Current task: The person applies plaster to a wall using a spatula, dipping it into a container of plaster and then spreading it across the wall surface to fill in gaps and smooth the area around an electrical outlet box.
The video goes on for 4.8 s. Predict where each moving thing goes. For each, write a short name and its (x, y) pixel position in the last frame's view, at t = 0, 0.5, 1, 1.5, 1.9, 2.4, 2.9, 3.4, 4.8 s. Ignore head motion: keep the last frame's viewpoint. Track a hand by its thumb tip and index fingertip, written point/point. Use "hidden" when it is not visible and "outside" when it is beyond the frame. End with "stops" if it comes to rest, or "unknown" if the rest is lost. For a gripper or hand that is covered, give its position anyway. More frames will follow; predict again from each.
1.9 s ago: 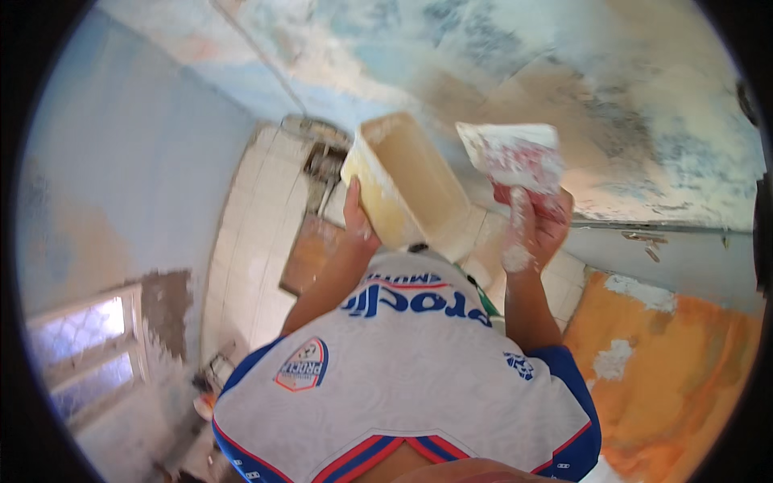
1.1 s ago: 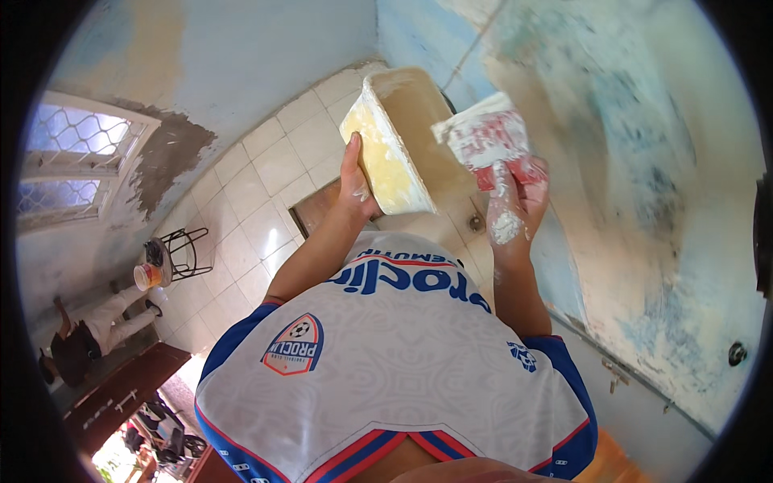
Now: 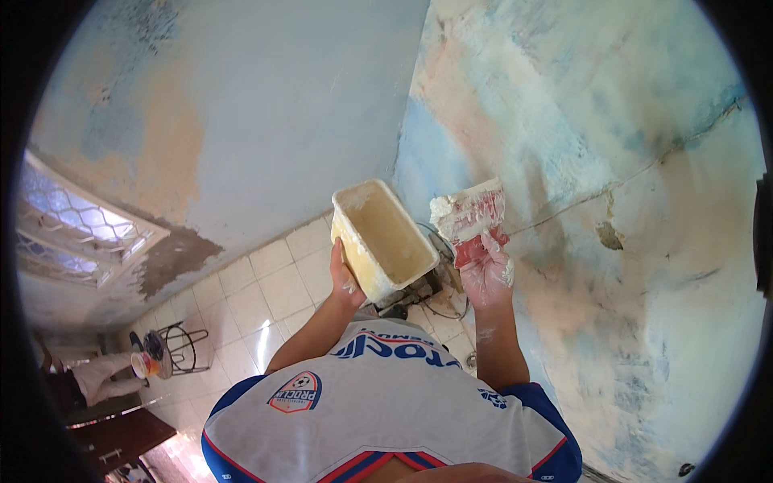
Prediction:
pale yellow plastic plaster tub: (382, 240) (380, 178) (381, 135) (384, 172) (393, 192) (377, 187) (383, 177) (404, 185) (541, 350)
red plaster spatula: (471, 221) (463, 162) (459, 124) (437, 170) (449, 210) (439, 169) (439, 161) (452, 190) (587, 407)
left hand: (338, 240)/(367, 229) (347, 163)/(372, 166) (353, 116)/(380, 124) (364, 153)/(390, 163) (369, 172)/(393, 184) (349, 173)/(372, 179) (354, 163)/(378, 169) (390, 163)/(410, 177) (541, 323)/(552, 337)
right hand: (486, 235)/(485, 211) (469, 177)/(478, 163) (467, 140)/(476, 133) (441, 182)/(452, 173) (448, 221)/(465, 214) (446, 178)/(454, 171) (445, 175)/(451, 163) (447, 198)/(460, 198) (578, 421)/(580, 417)

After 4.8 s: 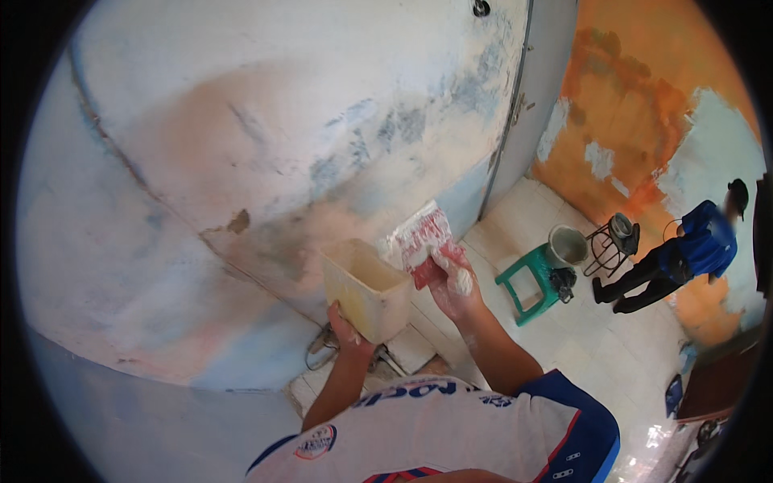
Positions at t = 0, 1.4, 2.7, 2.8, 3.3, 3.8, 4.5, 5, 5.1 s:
pale yellow plastic plaster tub: (366, 289) (456, 193) (453, 190) (453, 191) (452, 210) (454, 220) (462, 210) (464, 217) (465, 216)
red plaster spatula: (420, 240) (515, 63) outside outside outside outside outside outside outside
left hand: (336, 297)/(355, 276) (436, 197)/(442, 186) (446, 207)/(438, 193) (444, 208)/(437, 194) (438, 227)/(437, 210) (439, 235)/(440, 217) (452, 226)/(450, 210) (449, 234)/(451, 217) (447, 233)/(448, 215)
right hand: (437, 249)/(433, 245) (524, 70)/(522, 61) outside outside outside outside outside outside outside

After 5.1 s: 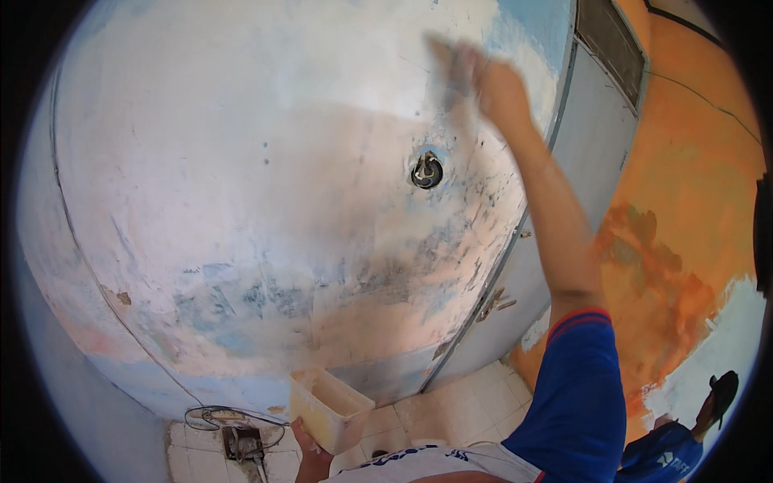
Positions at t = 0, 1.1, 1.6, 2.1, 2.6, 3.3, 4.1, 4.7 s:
pale yellow plastic plaster tub: (330, 411) (314, 402) (317, 400) (320, 404) (332, 402) (338, 387) (325, 407) (309, 413)
red plaster spatula: (454, 58) (486, 11) (494, 22) (465, 96) (460, 143) (465, 62) (489, 3) (468, 9)
left hand: (296, 417)/(314, 400) (284, 413)/(302, 393) (291, 413)/(307, 393) (291, 417)/(309, 399) (303, 411)/(321, 393) (314, 401)/(324, 382) (296, 418)/(312, 397) (280, 423)/(296, 404)
right hand: (471, 68)/(460, 45) (494, 26)/(486, 13) (499, 40)/(491, 20) (480, 111)/(469, 90) (481, 167)/(467, 145) (470, 80)/(462, 53) (488, 9)/outside (481, 21)/outside

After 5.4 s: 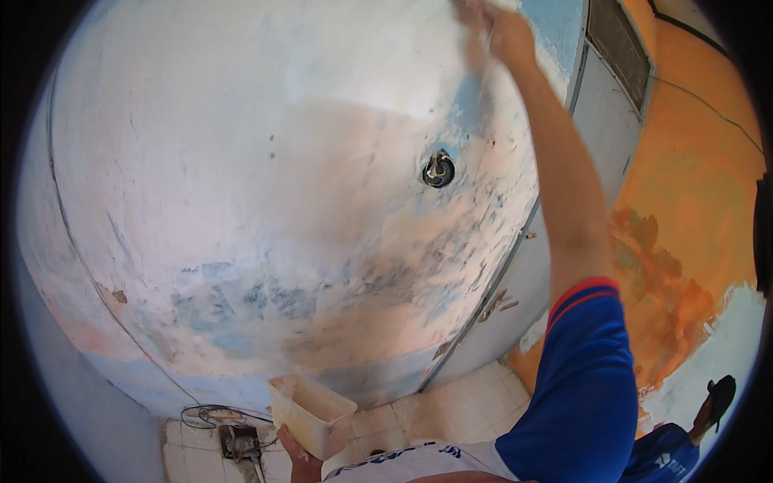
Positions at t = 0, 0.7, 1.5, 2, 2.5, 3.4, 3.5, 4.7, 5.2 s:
pale yellow plastic plaster tub: (312, 415) (295, 415) (319, 410) (320, 405) (319, 410) (342, 398) (343, 397) (332, 399) (324, 404)
red plaster spatula: (471, 8) (459, 49) (448, 140) (484, 75) (478, 53) (471, 141) (484, 121) (428, 156) (470, 136)
left hand: (281, 425)/(300, 406) (269, 425)/(285, 404) (288, 418)/(307, 402) (288, 414)/(307, 397) (292, 421)/(309, 403) (311, 409)/(329, 392) (311, 408)/(329, 391) (305, 413)/(318, 392) (297, 416)/(312, 398)
right hand: (483, 21)/outside (462, 80)/(452, 51) (460, 165)/(448, 139) (491, 105)/(484, 82) (483, 90)/(469, 57) (486, 165)/(470, 137) (497, 144)/(483, 116) (453, 184)/(431, 155) (469, 164)/(465, 134)

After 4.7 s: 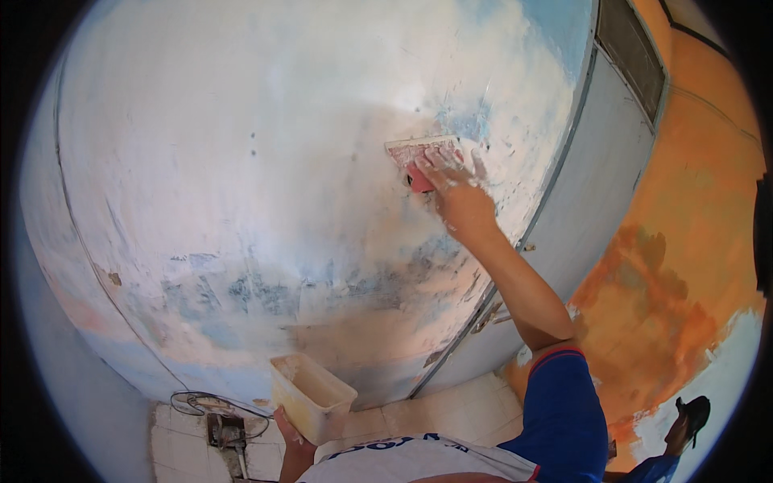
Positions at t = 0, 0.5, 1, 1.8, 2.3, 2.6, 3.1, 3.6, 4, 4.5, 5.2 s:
pale yellow plastic plaster tub: (312, 397) (304, 401) (316, 394) (324, 392) (334, 389) (328, 395) (325, 392) (330, 393) (338, 399) (334, 393) (345, 385)
red plaster spatula: (422, 157) (469, 138) (469, 78) (465, 158) (504, 33) (467, 168) (441, 113) (569, 50) (485, 194) (530, 114) (537, 155)
left hand: (282, 407)/(298, 389) (275, 409)/(293, 393) (304, 408)/(300, 392) (297, 398)/(318, 383) (304, 401)/(319, 386) (296, 402)/(314, 388) (293, 398)/(312, 383) (299, 400)/(320, 386) (306, 402)/(326, 388) (309, 398)/(327, 383) (320, 390)/(336, 378)
right hand: (447, 188)/(425, 156) (467, 168)/(463, 136) (471, 131)/(468, 91) (474, 179)/(468, 149) (509, 50)/(503, 29) (470, 179)/(460, 148) (449, 141)/(439, 108) (571, 60)/(564, 36) (492, 210)/(488, 180) (532, 150)/(533, 123) (541, 179)/(541, 156)

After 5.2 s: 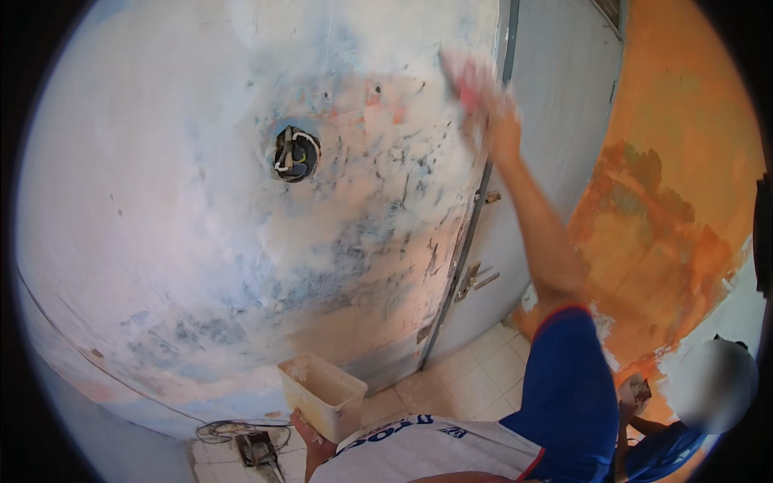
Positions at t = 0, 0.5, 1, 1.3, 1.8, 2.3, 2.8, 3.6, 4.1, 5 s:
pale yellow plastic plaster tub: (321, 396) hidden hidden hidden (335, 395) (331, 398) (333, 397) (326, 399) (302, 420) (283, 436)
red plaster spatula: (466, 80) outside outside outside outside outside (446, 197) (399, 172) (324, 34) (310, 68)
right hand: (481, 109)/(471, 79) outside (523, 20)/outside outside outside (493, 13)/outside (466, 215)/(454, 192) (420, 194)/(404, 165) (354, 78)/(330, 39) (349, 106)/(325, 70)

